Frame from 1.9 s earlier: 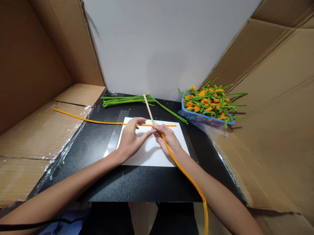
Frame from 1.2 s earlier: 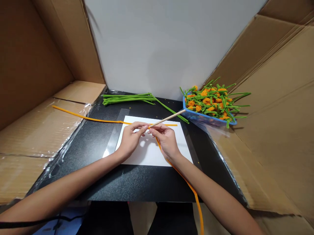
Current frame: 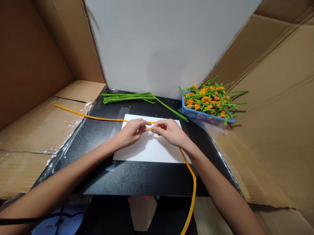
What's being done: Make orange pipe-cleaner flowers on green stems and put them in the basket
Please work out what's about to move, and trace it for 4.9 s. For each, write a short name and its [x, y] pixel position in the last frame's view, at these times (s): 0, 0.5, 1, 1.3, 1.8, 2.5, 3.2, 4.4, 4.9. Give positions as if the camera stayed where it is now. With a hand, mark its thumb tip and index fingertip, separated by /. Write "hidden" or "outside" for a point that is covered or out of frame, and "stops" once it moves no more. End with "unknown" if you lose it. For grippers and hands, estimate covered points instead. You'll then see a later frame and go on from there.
wooden stick: [156, 130] [158, 124] [166, 148] [157, 124] [164, 138] [156, 123] [156, 122] [157, 125] [165, 135]
orange pipe cleaner: [193, 175] [185, 173] [182, 174] [190, 172] [185, 171] [191, 167] [184, 163] [189, 150] [180, 152]
left hand: [147, 129]/[151, 129] [140, 121]/[140, 126] [151, 134]/[144, 139] [143, 123]/[141, 129] [149, 130]/[143, 137] [142, 121]/[138, 128] [141, 119]/[137, 128] [144, 125]/[139, 131] [149, 126]/[139, 134]
right hand: [151, 129]/[151, 134] [146, 128]/[142, 130] [153, 130]/[156, 138] [148, 130]/[149, 138] [157, 125]/[159, 133] [156, 126]/[157, 134] [151, 132]/[153, 137] [159, 121]/[161, 130] [160, 121]/[164, 127]

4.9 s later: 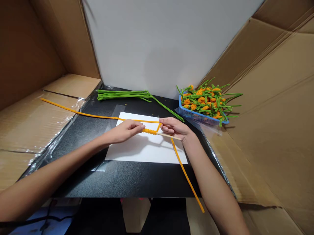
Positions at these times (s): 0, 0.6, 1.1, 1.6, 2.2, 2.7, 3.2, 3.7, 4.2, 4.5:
wooden stick: [161, 134] [161, 119] [157, 131] [151, 130] [151, 128] [149, 129] [148, 121] [149, 139] [147, 131] [148, 129]
orange pipe cleaner: [176, 152] [179, 150] [181, 149] [177, 150] [173, 148] [151, 129] [168, 151] [169, 149] [176, 152] [169, 145]
left hand: [145, 125]/[134, 133] [144, 117]/[135, 127] [139, 124]/[133, 130] [139, 125]/[133, 129] [145, 131]/[146, 125] [139, 129]/[137, 131] [141, 122]/[137, 131] [147, 139]/[135, 139] [144, 130]/[136, 136] [144, 125]/[135, 136]
right hand: [157, 120]/[161, 126] [155, 123]/[157, 125] [156, 126]/[159, 131] [148, 130]/[154, 129] [149, 128]/[154, 129] [147, 127]/[147, 130] [145, 125]/[145, 129] [144, 134]/[147, 138] [145, 134]/[144, 135] [148, 132]/[144, 132]

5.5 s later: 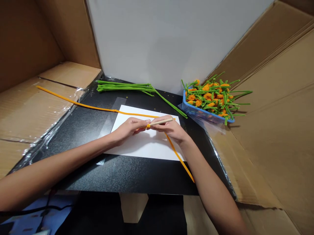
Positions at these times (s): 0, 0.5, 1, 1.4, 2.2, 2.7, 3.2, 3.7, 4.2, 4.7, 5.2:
wooden stick: [154, 123] [147, 123] [148, 115] [145, 117] [146, 125] [145, 119] [142, 117] [142, 117] [141, 123] [141, 122] [140, 113]
orange pipe cleaner: [170, 141] [150, 123] [144, 117] [143, 120] [151, 122] [147, 119] [144, 117] [144, 117] [142, 123] [143, 122] [142, 113]
left hand: [152, 122]/[138, 131] [145, 125]/[137, 126] [143, 111]/[133, 126] [140, 110]/[134, 120] [143, 117]/[133, 126] [142, 112]/[132, 123] [137, 109]/[130, 117] [136, 108]/[129, 116] [140, 115]/[131, 124] [140, 113]/[129, 123] [135, 105]/[127, 119]
right hand: [150, 127]/[148, 128] [150, 124]/[147, 126] [146, 118]/[149, 127] [143, 128]/[145, 137] [154, 118]/[158, 130] [150, 121]/[154, 131] [146, 121]/[148, 131] [147, 119]/[149, 129] [150, 121]/[156, 131] [152, 120]/[156, 128] [148, 118]/[147, 123]

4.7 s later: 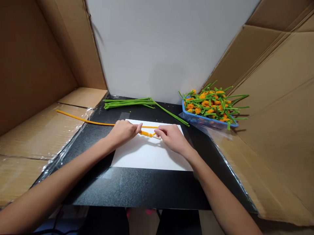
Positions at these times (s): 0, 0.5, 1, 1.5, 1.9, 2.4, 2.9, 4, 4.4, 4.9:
wooden stick: [145, 134] [143, 125] [144, 132] [147, 139] [144, 137] [144, 130] [143, 132] [145, 138] [137, 142] [144, 126]
orange pipe cleaner: [146, 134] [145, 125] [145, 132] [148, 139] [144, 138] [147, 132] [145, 133] [146, 138] [147, 133] [148, 126]
left hand: [143, 125]/[134, 135] [138, 118]/[131, 132] [139, 124]/[134, 133] [148, 130]/[132, 139] [141, 129]/[132, 133] [140, 122]/[133, 129] [139, 123]/[132, 130] [147, 130]/[140, 137] [149, 132]/[144, 139] [139, 126]/[138, 124]
right hand: [154, 130]/[159, 139] [150, 129]/[150, 134] [152, 131]/[151, 137] [156, 138]/[155, 146] [149, 140]/[150, 145] [154, 132]/[152, 130] [150, 136]/[150, 136] [145, 138]/[146, 137] [144, 140]/[142, 142] [154, 128]/[158, 126]

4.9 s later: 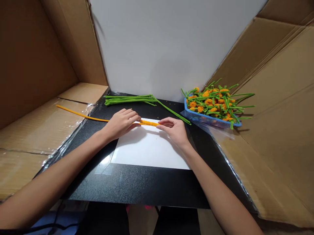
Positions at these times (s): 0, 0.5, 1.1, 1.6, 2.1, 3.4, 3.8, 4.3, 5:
wooden stick: [144, 123] [144, 125] [146, 125] [146, 123] [146, 126] [149, 130] [149, 132] [149, 136] [149, 134]
orange pipe cleaner: [149, 123] [148, 126] [150, 126] [149, 123] [149, 127] [149, 130] [149, 132] [150, 136] [150, 134]
left hand: [140, 123]/[138, 121] [140, 122]/[139, 122] [140, 122]/[139, 124] [139, 119]/[137, 120] [140, 122]/[137, 122] [143, 129]/[143, 130] [145, 131]/[144, 131] [146, 134]/[146, 135] [145, 135]/[150, 136]
right hand: [155, 126]/[159, 124] [152, 133]/[153, 129] [157, 131]/[156, 132] [161, 118]/[158, 124] [156, 130]/[158, 133] [156, 131]/[157, 130] [158, 133]/[156, 134] [155, 138]/[155, 139] [151, 136]/[149, 141]

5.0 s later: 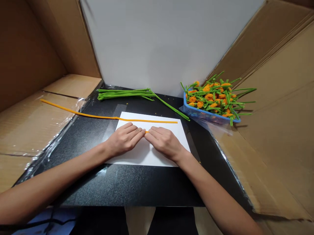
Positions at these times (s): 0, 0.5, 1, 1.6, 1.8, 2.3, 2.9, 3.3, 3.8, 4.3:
wooden stick: [146, 133] [149, 130] [149, 130] [148, 131] [148, 132] [148, 131] [146, 133] [140, 132] [133, 132] [156, 114]
left hand: [142, 133]/[147, 134] [143, 130]/[147, 130] [143, 129]/[145, 131] [142, 130]/[145, 131] [141, 130]/[145, 132] [143, 131]/[143, 131] [141, 130]/[145, 131] [142, 133]/[149, 131] [144, 133]/[142, 134] [131, 119]/[127, 121]
right hand: [148, 135]/[146, 140] [151, 131]/[152, 136] [150, 130]/[153, 134] [151, 130]/[152, 135] [151, 131]/[151, 137] [149, 131]/[152, 135] [149, 132]/[150, 136] [149, 131]/[152, 131] [146, 130]/[147, 133] [171, 114]/[172, 118]

